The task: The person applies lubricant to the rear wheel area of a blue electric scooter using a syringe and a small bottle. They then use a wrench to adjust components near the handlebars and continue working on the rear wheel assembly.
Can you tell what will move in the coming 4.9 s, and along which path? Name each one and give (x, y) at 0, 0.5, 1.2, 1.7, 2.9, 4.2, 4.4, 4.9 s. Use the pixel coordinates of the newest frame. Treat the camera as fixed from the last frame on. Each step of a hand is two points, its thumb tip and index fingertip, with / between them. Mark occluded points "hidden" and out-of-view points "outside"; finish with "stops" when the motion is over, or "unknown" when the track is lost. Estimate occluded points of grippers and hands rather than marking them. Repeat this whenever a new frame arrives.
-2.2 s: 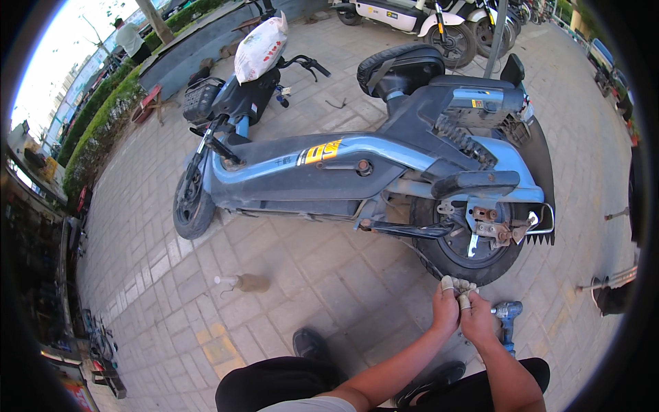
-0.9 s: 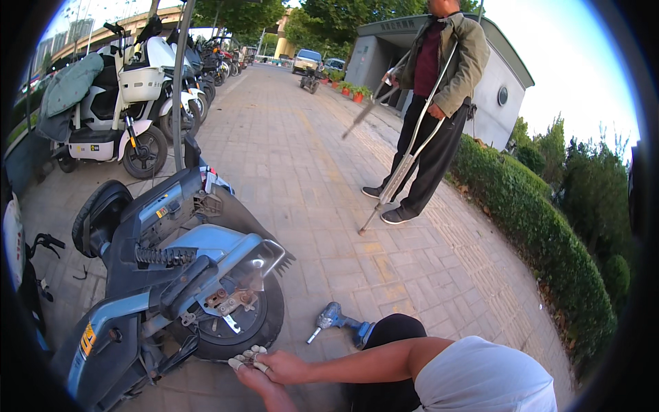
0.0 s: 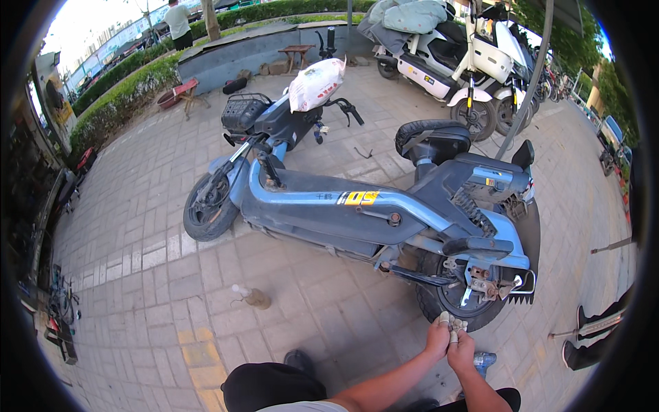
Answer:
left hand: (445, 315)/(453, 319) (444, 316)/(451, 319) (435, 315)/(442, 321) (435, 314)/(443, 319) (492, 324)/(486, 336) (317, 350)/(303, 348) (241, 325)/(231, 330) (219, 299)/(214, 301)
right hand: (453, 336)/(451, 338) (454, 340)/(454, 346) (448, 351)/(455, 346) (460, 351)/(465, 345) (522, 316)/(516, 330) outside/(453, 401) outside/(453, 402) (441, 402)/(448, 392)

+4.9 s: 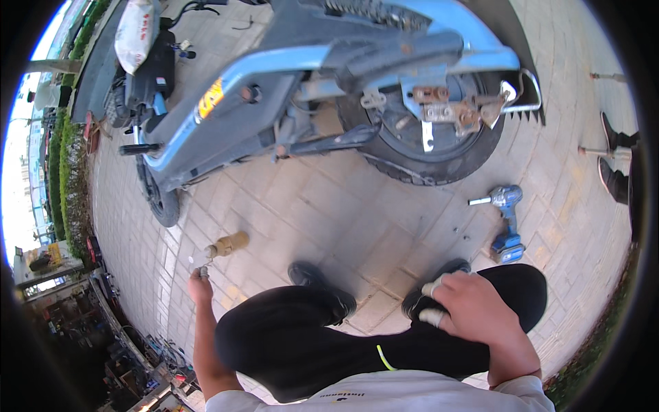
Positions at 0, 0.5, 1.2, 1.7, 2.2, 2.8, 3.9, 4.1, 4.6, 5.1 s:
small bottle of amber oil with syringe in its neck: (228, 245) (175, 321) hidden (49, 319) (48, 299) (63, 284) (51, 301) (48, 300) (51, 296) (45, 294)
left hand: (205, 267)/(206, 269) (166, 344)/(172, 343) unknown
right hand: (429, 318)/(438, 301) (377, 366)/(384, 350) unknown

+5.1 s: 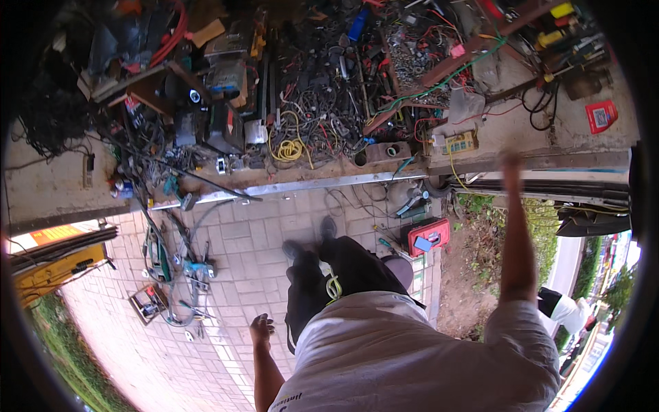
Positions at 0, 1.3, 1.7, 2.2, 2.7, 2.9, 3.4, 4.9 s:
dark-handled pliers: (191, 332) (191, 332) (191, 332) (191, 332) (191, 332) (191, 332) (188, 331) outside
left hand: (261, 315)/(265, 316) (314, 330)/(321, 329) (320, 349)/(324, 345) (322, 363)/(327, 359) (276, 374)/(280, 371) (251, 379)/(254, 376) (262, 393)/(265, 389) outside
right hand: (501, 164)/(503, 163) (320, 166)/(326, 168) (273, 206)/(280, 205) (204, 312)/(206, 308) (194, 338)/(197, 336) (193, 330)/(196, 329) (188, 326)/(189, 328) outside

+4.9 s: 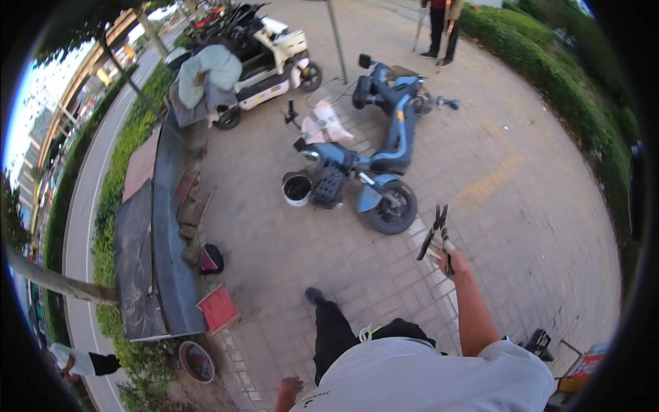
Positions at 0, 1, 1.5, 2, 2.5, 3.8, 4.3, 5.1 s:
dark-handled pliers: (437, 235) (303, 177) (293, 134) (283, 111) (289, 108) (285, 132) stops
left hand: (296, 379)/(297, 375) (229, 187)/(230, 192) (278, 142)/(278, 141) (289, 132)/(286, 134) (287, 139)/(288, 141) (286, 136)/(289, 139) stops
right hand: (446, 243)/(438, 243) (300, 183)/(302, 189) (285, 145)/(291, 146) (279, 116)/(286, 114) (286, 108)/(291, 109) (287, 141)/(292, 139) stops

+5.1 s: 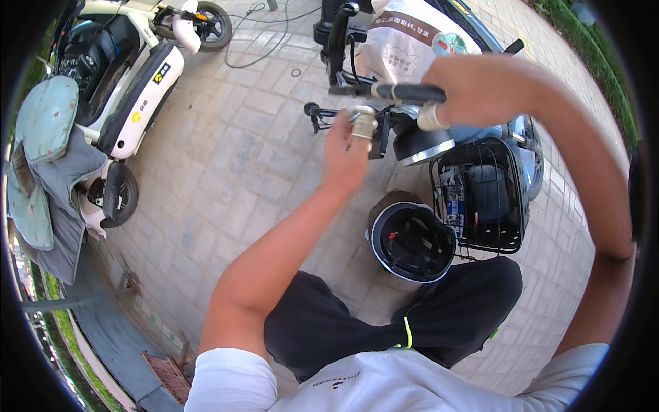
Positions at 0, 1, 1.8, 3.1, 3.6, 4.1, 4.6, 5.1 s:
dark-handled pliers: (389, 92) (401, 186) (360, 194) (372, 177) stops
brake cable with black sheath and steel inner wire: (358, 111) (374, 95) (330, 116) (348, 161) (350, 162) (350, 162) (351, 155) (348, 153)
left hand: (365, 116)/(369, 115) (361, 95)/(359, 92) (324, 122)/(317, 112) (341, 165)/(347, 171) (347, 169)/(354, 173) (350, 164)/(359, 170) (349, 168)/(358, 166) (348, 166)/(354, 166)
right hand: (437, 121)/(457, 112) (438, 229)/(447, 229) (387, 237)/(375, 230) (414, 215)/(412, 215) (420, 208)/(420, 206) (423, 214)/(422, 208) (426, 218)/(421, 215) (423, 218)/(417, 214)

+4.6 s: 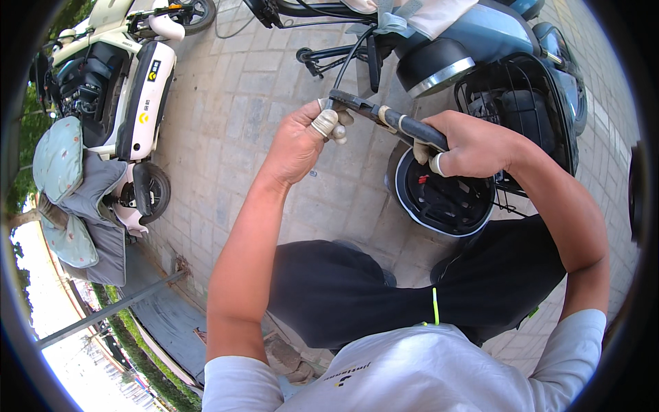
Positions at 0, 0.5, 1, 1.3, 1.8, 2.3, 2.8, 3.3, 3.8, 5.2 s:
dark-handled pliers: (387, 116) (385, 114) (385, 158) (382, 194) (382, 194) (382, 194) (382, 194) (382, 194) hidden hidden
brake cable with black sheath and steel inner wire: (333, 97) (330, 95) (312, 93) (312, 86) (402, 87) (450, 86) (432, 86) (443, 89) (441, 87) (424, 83)
left hand: (332, 112)/(346, 108) (331, 110)/(343, 109) (303, 96)/(330, 92) (299, 88)/(327, 76) (384, 72)/(390, 66) (427, 67)/(442, 68) (410, 67)/(428, 68) (411, 71)/(428, 72) (412, 65)/(430, 67) (403, 64)/(422, 67)
right hand: (443, 164)/(437, 159) (438, 164)/(431, 159) (414, 195)/(422, 193) (367, 192)/(376, 155) (450, 125)/(462, 120) (464, 112)/(474, 117) (461, 125)/(479, 138) (455, 118)/(468, 123) (468, 122)/(480, 129) (459, 128)/(474, 137)

